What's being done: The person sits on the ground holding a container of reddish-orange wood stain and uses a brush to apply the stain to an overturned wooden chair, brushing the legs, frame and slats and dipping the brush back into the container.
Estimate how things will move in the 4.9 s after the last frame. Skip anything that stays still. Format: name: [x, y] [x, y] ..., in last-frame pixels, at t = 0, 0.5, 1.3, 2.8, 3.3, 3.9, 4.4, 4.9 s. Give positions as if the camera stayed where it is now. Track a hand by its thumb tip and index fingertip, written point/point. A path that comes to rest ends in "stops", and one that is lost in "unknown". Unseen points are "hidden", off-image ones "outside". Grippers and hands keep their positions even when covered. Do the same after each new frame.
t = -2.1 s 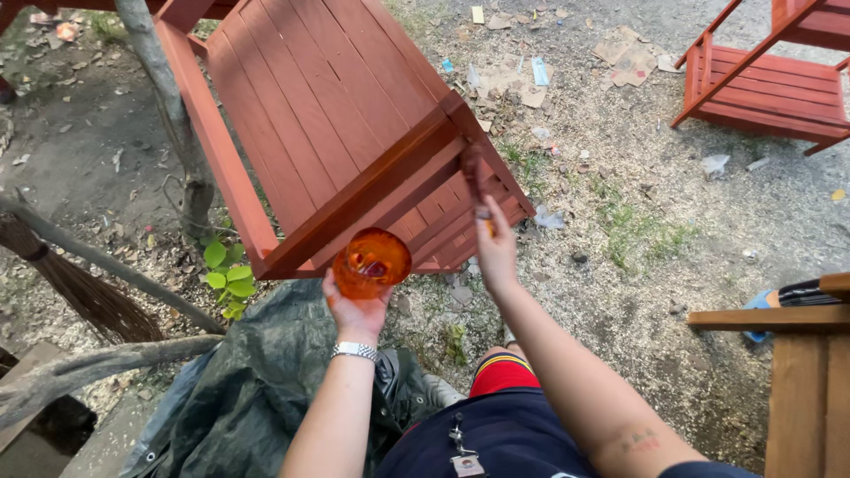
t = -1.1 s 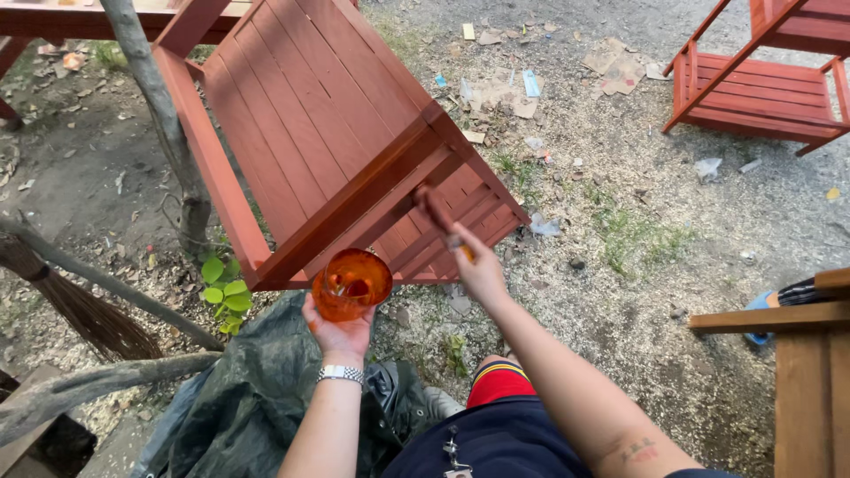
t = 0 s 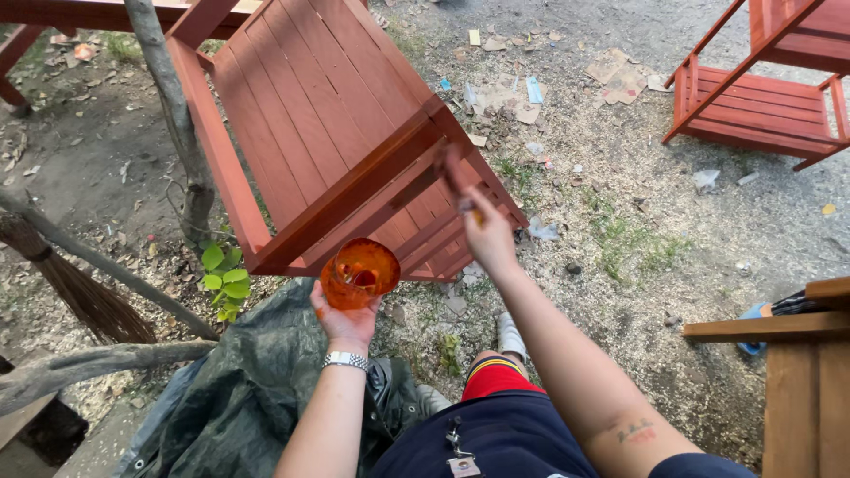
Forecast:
orange plastic stain container: [360, 274] [355, 282] [337, 285] [257, 312] [244, 323] [246, 325] [247, 326] [243, 338]
paintbrush with yellow handle: [460, 186] [442, 173] [383, 220] [362, 218] [314, 262] [300, 272] [333, 276] [322, 281]
left hand: [316, 285]/[339, 265] [309, 295]/[331, 273] [293, 302]/[317, 276] [205, 324]/[238, 297] [191, 339]/[225, 310] [193, 341]/[225, 315] [195, 342]/[227, 315] [188, 357]/[222, 327]
right hand: [466, 210]/[463, 191] [463, 204]/[456, 173] [410, 236]/[410, 221] [372, 248]/[374, 222] [343, 269]/[330, 263] [314, 276]/[302, 264] [356, 290]/[345, 293] [336, 283]/[328, 294]

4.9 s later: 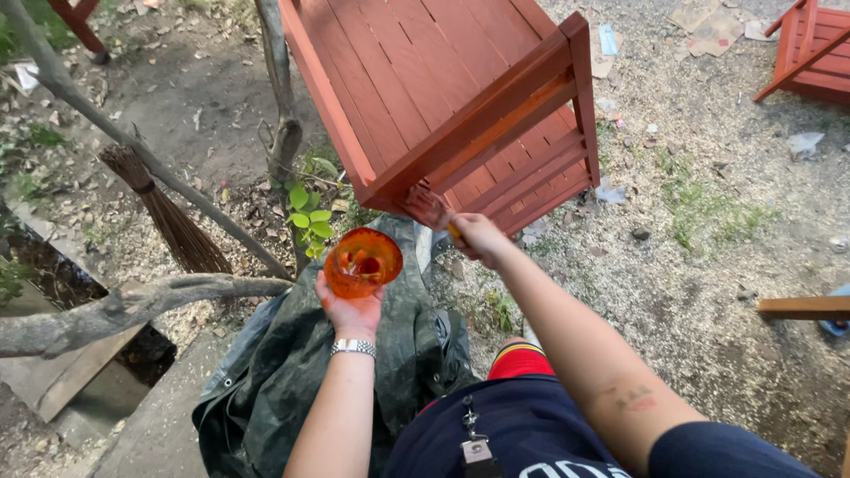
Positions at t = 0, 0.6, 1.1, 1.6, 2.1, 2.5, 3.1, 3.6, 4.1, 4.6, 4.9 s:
orange plastic stain container: [363, 262] [372, 256] [369, 256] [392, 241] [383, 240] [413, 232] [428, 218] [467, 194] [470, 203] [409, 234] [383, 253]
paintbrush with yellow handle: [436, 212] [425, 204] [429, 215] [531, 161] [439, 229] [567, 141] [531, 156] [623, 107] [607, 52] [503, 145] [426, 230]
left hand: [318, 274]/[342, 251] [329, 266]/[350, 245] [327, 265]/[349, 245] [349, 245]/[372, 228] [340, 244]/[361, 225] [372, 231]/[394, 215] [388, 219]/[408, 202] [427, 193]/[446, 178] [431, 205]/[448, 189] [367, 243]/[386, 218] [341, 263]/[360, 236]
right hand: [450, 215]/[440, 226] [445, 207]/[437, 216] [449, 228]/[448, 230] [533, 178]/[534, 160] [452, 253]/[451, 235] [567, 162]/[573, 137] [549, 180]/[542, 159] [623, 123]/[623, 110] [620, 100]/[617, 68] [502, 180]/[508, 149] [442, 254]/[433, 231]

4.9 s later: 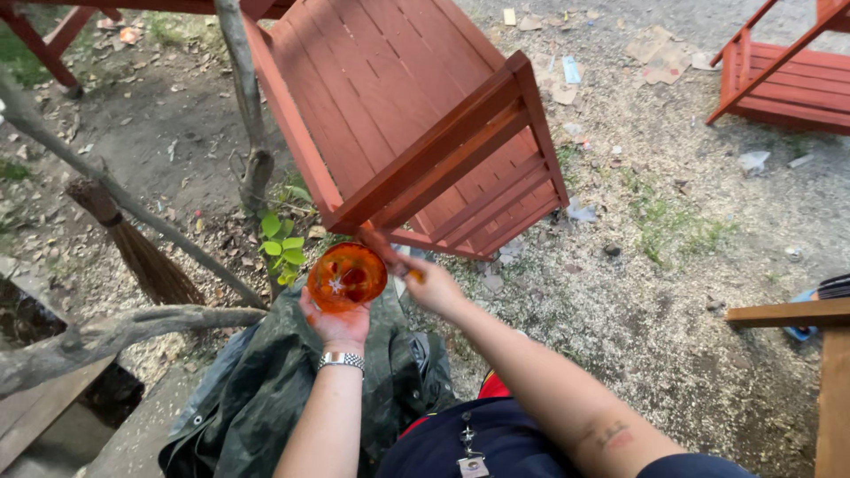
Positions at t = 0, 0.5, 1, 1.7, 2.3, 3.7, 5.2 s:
orange plastic stain container: [347, 278] [325, 289] [299, 307] [327, 289] [302, 297] [301, 313] [312, 313]
paintbrush with yellow handle: [389, 254] [491, 178] [370, 260] [420, 233] [373, 262] [370, 266] [353, 262]
left hand: [304, 289]/[324, 261] [283, 302]/[307, 274] [255, 323]/[279, 295] [283, 296]/[308, 276] [259, 310]/[282, 286] [259, 330]/[280, 303] [268, 327]/[290, 302]
right hand: [405, 276]/[396, 254] [488, 201]/[497, 183] [372, 281]/[376, 256] [423, 251]/[426, 231] [374, 275]/[372, 262] [370, 286]/[375, 263] [354, 284]/[357, 256]

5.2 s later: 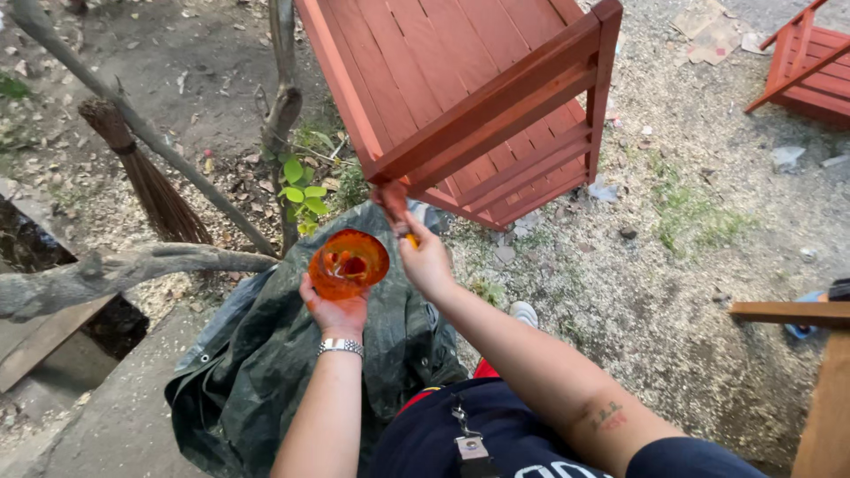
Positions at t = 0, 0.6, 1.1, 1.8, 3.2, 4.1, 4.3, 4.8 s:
orange plastic stain container: [348, 264] [351, 260] [374, 248] [424, 221] [568, 165] stops
paintbrush with yellow handle: [398, 215] [430, 224] [509, 162] [544, 137] [660, 119] [670, 92] [654, 101] [649, 97]
left hand: [304, 274]/[326, 251] [306, 270]/[328, 247] [330, 253]/[353, 234] [384, 220]/[405, 204] [537, 159]/[543, 149] stops
right hand: [398, 238]/[402, 210] [449, 241]/[447, 220] [503, 179]/[511, 163] [559, 164]/[565, 140] [664, 128]/[662, 123] [679, 118]/[672, 102] [665, 126]/[666, 122] [652, 112]/[652, 106]

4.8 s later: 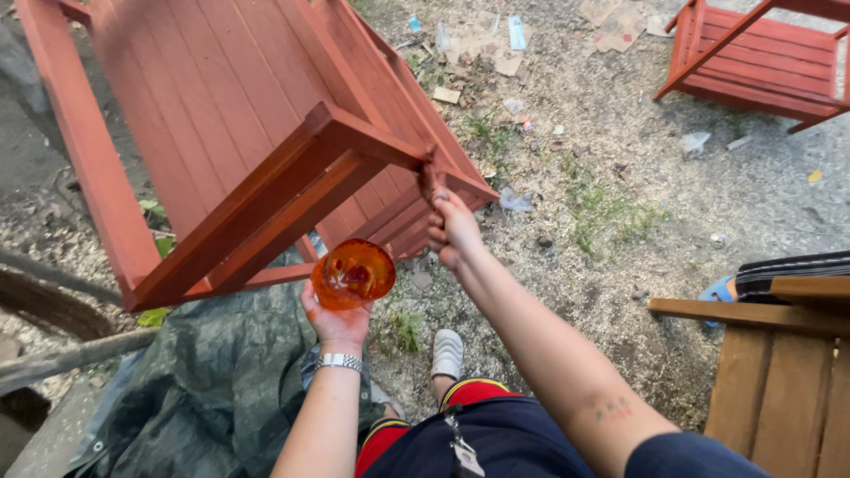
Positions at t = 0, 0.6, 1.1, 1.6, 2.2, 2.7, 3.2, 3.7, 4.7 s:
orange plastic stain container: [353, 275] [362, 269] [336, 278] [308, 294] [336, 278] [377, 262] [390, 249] [392, 240] [381, 263]
paintbrush with yellow handle: [433, 186] [419, 189] [415, 187] [410, 204] [410, 199] [460, 191] [464, 179] [466, 163] [457, 179]
left hand: [307, 284]/[331, 258] [316, 275]/[339, 251] [284, 284]/[311, 257] [252, 298]/[282, 267] [283, 280]/[308, 253] [329, 269]/[349, 245] [348, 262]/[364, 238] [349, 254]/[366, 228] [335, 277]/[351, 247]
right hand: [439, 201]/[437, 196] [429, 208]/[428, 201] [421, 211]/[417, 199] [419, 238]/[420, 232] [423, 235]/[417, 218] [465, 201]/[462, 196] [466, 189]/[466, 188] [476, 170]/[468, 165] [468, 195]/[462, 181]

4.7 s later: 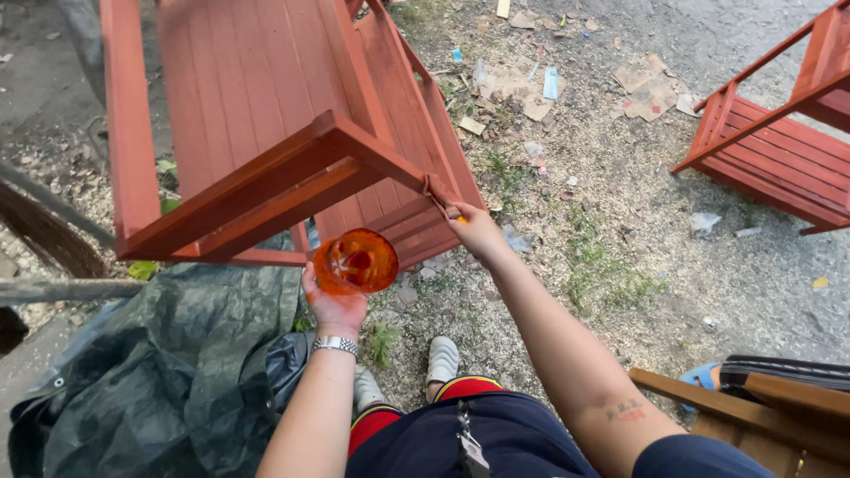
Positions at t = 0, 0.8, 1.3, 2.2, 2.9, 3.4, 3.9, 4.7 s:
orange plastic stain container: [355, 263] [272, 312] [226, 312] [228, 316] [217, 345] stops
paintbrush with yellow handle: [444, 202] [270, 319] [243, 331] [284, 291] [235, 277] [262, 272] [236, 278] [249, 282]
left hand: [308, 266]/[331, 242] [236, 294]/[262, 277] [183, 298]/[221, 281] [184, 333]/[211, 309] [174, 354]/[202, 335] [170, 348]/[201, 328] [173, 346]/[203, 328] [178, 344]/[208, 326]
right hand: [450, 219]/[449, 205] [293, 350]/[276, 331] [260, 347]/[263, 339] [307, 303]/[304, 302] [246, 290]/[243, 268] [266, 286]/[266, 266] [262, 297]/[245, 276] [262, 300]/[266, 280]

